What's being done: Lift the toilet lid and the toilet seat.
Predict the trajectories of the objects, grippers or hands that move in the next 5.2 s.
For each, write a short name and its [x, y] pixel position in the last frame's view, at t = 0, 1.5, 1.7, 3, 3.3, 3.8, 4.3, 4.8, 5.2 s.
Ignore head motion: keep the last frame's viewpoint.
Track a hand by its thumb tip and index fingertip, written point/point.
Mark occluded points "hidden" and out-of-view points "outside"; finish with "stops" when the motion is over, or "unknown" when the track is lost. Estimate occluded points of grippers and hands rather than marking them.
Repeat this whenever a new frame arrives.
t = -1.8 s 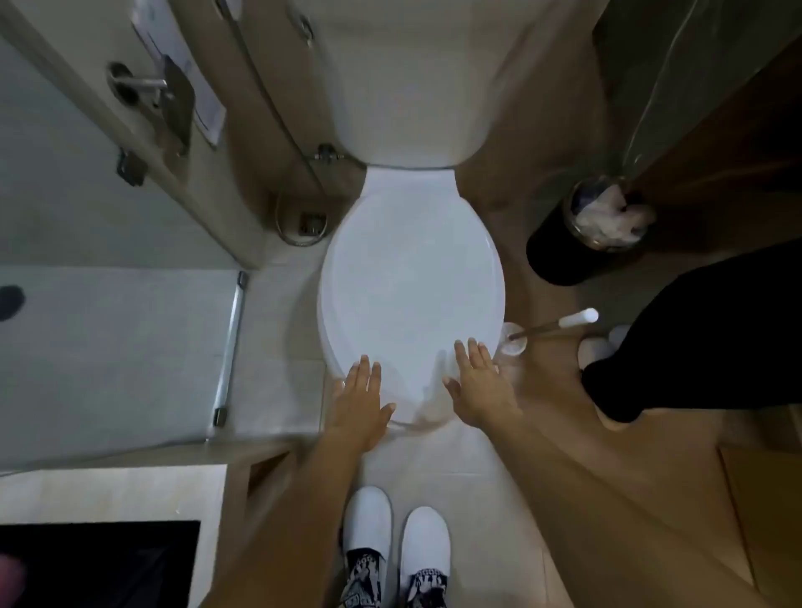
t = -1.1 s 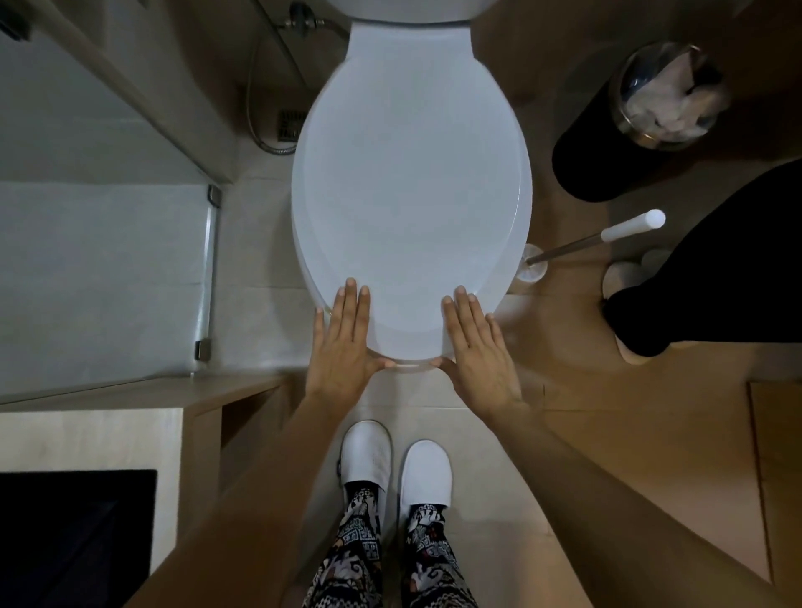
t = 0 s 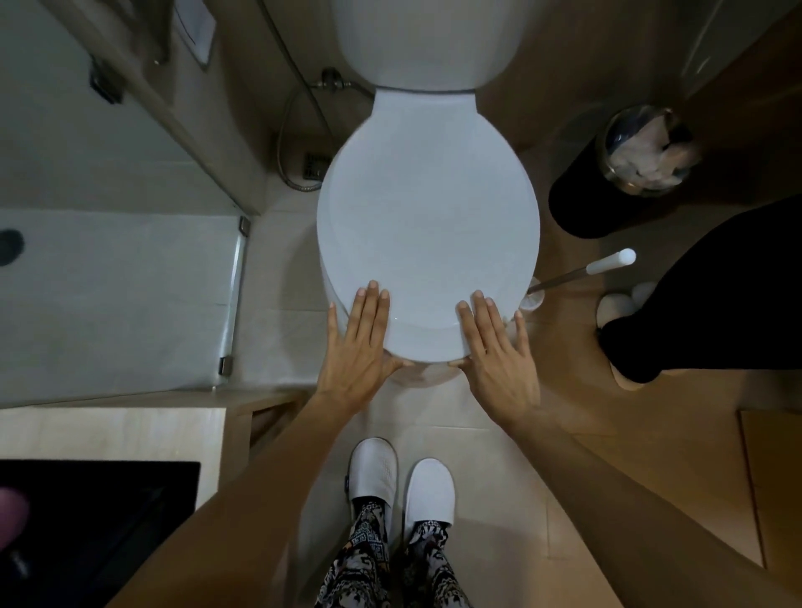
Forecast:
white toilet lid: [427, 232] outside outside outside stops
left hand: [411, 350]/[376, 293] outside outside [389, 152]/[365, 99] [399, 297]/[382, 254] [408, 373]/[393, 317] [404, 370]/[393, 314] stops
right hand: [464, 359]/[470, 301] outside outside [482, 170]/[511, 126] [469, 291]/[487, 255] [440, 372]/[453, 320] [441, 383]/[455, 327] [449, 376]/[456, 324] [451, 365]/[461, 321]

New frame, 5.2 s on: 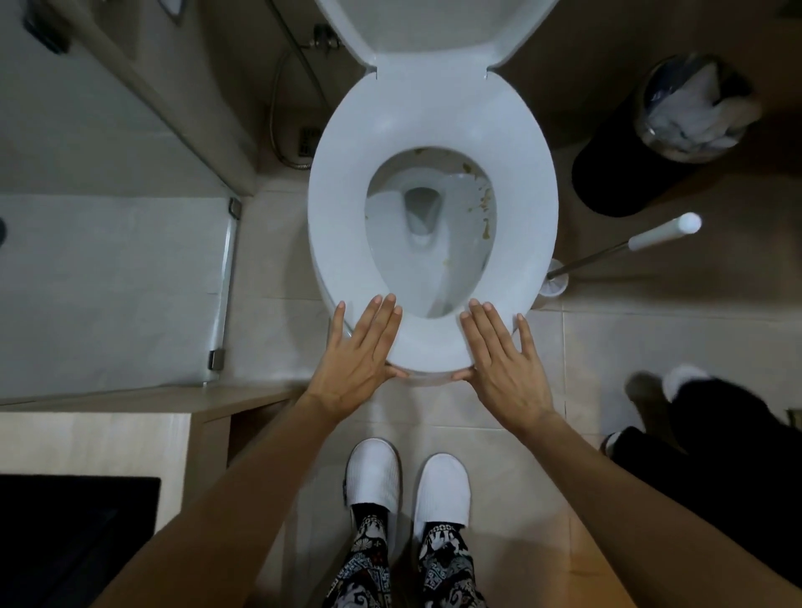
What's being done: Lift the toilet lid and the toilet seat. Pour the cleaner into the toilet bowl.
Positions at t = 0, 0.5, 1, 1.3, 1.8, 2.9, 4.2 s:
white toilet seat ring: [432, 226] [441, 159] [443, 21] outside outside outside outside
left hand: [401, 363]/[388, 303] [407, 167]/[387, 99] outside outside outside unknown
right hand: [461, 361]/[474, 309] [519, 153]/[535, 90] outside outside outside unknown

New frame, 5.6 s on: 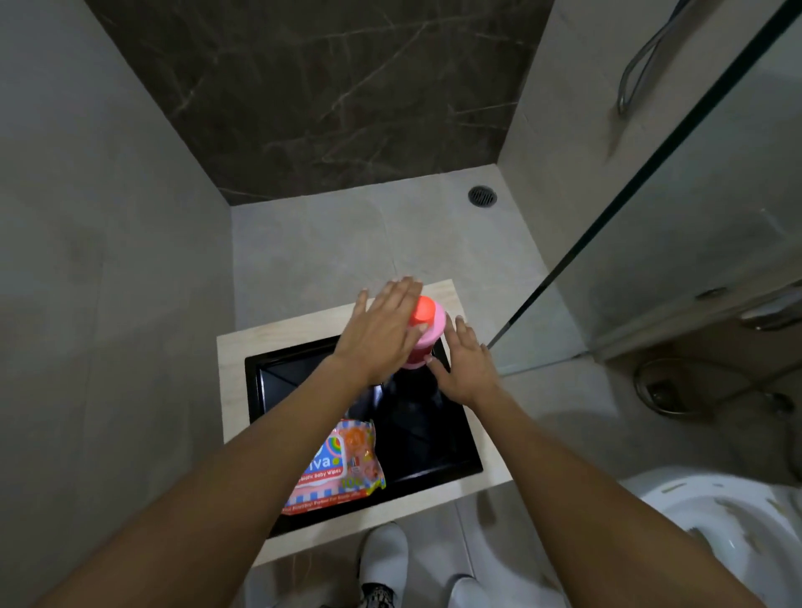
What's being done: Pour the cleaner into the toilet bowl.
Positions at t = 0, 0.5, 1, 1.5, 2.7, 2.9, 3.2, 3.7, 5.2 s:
pink cleaner bottle: [425, 333] [382, 320] [384, 332] [525, 417] outside outside outside outside outside
orange bottle cap: [422, 310] [371, 302] [361, 311] [506, 371] outside outside outside outside [686, 550]
left hand: [420, 318]/[416, 274] [368, 304]/[372, 284] [366, 314]/[353, 302] [526, 380]/[497, 356] outside outside outside outside [677, 557]/[695, 541]
right hand: [430, 356]/[449, 313] [365, 347]/[399, 304] [374, 357]/[396, 338] [491, 437]/[531, 393] outside outside outside outside outside

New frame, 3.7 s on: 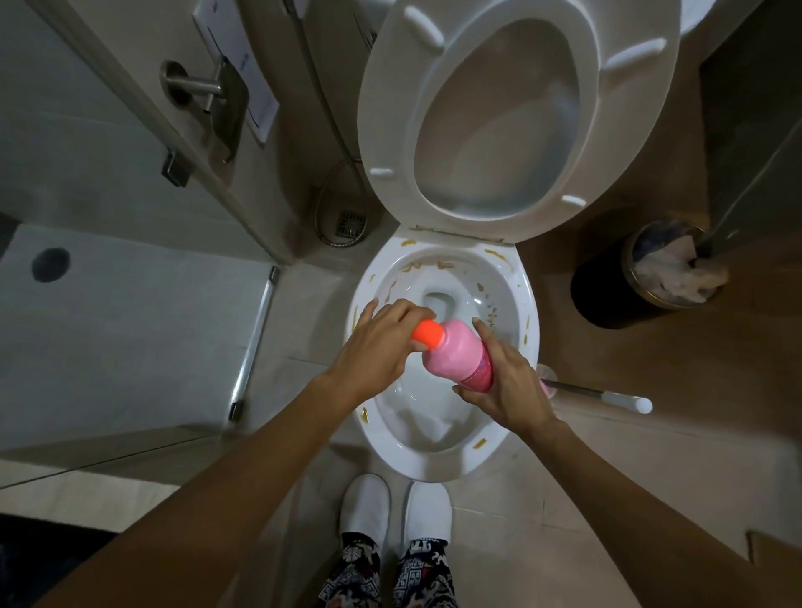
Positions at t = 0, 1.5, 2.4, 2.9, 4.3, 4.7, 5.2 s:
pink cleaner bottle: [466, 357] [451, 354] [437, 331] [442, 384] [534, 362] [514, 316] [470, 311]
orange bottle cap: [427, 333] [378, 365] [367, 367] [355, 358] [402, 351] [398, 323] [402, 263]
left hand: [417, 336]/[431, 310] [378, 379]/[376, 351] [363, 383]/[362, 354] [355, 374]/[351, 344] [404, 364]/[398, 334] [400, 337]/[397, 309] [402, 280]/[400, 248]
right hand: [453, 387]/[478, 320] [440, 372]/[455, 337] [425, 347]/[440, 309] [432, 408]/[440, 367] [517, 376]/[544, 348] [493, 331]/[520, 300] [452, 332]/[480, 287]

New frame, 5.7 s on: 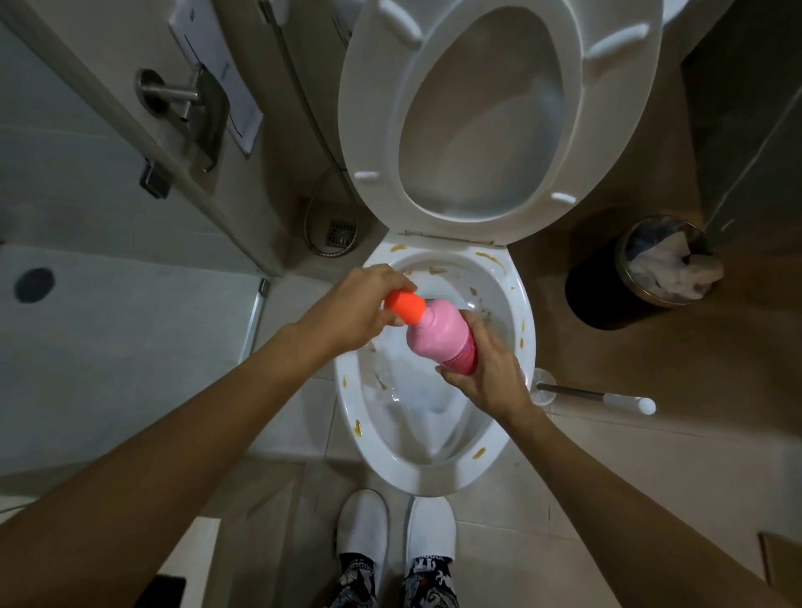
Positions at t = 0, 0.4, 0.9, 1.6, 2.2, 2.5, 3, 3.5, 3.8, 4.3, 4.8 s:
pink cleaner bottle: [446, 337] [438, 357] [400, 365] [212, 490] outside outside outside outside outside outside outside
orange bottle cap: [406, 306] [410, 339] [353, 356] [60, 564] outside outside outside outside outside outside outside
left hand: [401, 320]/[414, 283] [403, 365]/[427, 308] [358, 370]/[345, 312] outside outside outside outside outside outside outside outside
right hand: [439, 370]/[461, 311] [419, 384]/[449, 325] [385, 404]/[406, 326] [157, 595]/[167, 471] outside outside outside outside outside outside outside/[14, 524]

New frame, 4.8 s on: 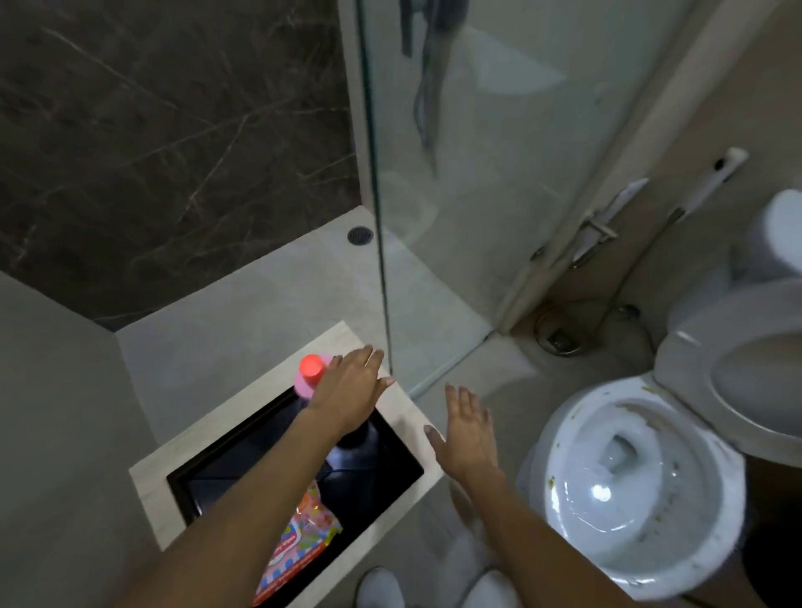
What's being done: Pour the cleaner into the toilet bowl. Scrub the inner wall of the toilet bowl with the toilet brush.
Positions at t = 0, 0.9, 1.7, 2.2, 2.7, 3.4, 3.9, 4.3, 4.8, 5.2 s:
toilet brush with white grip: outside outside outside outside outside outside outside outside [714, 519] [671, 500]
left hand: [393, 374]/[381, 345] [677, 409]/[660, 367] outside outside outside outside outside outside outside outside
right hand: [430, 419]/[453, 379] [740, 473]/[774, 452] outside outside outside outside outside outside [754, 592]/[751, 570] [707, 555]/[702, 544]

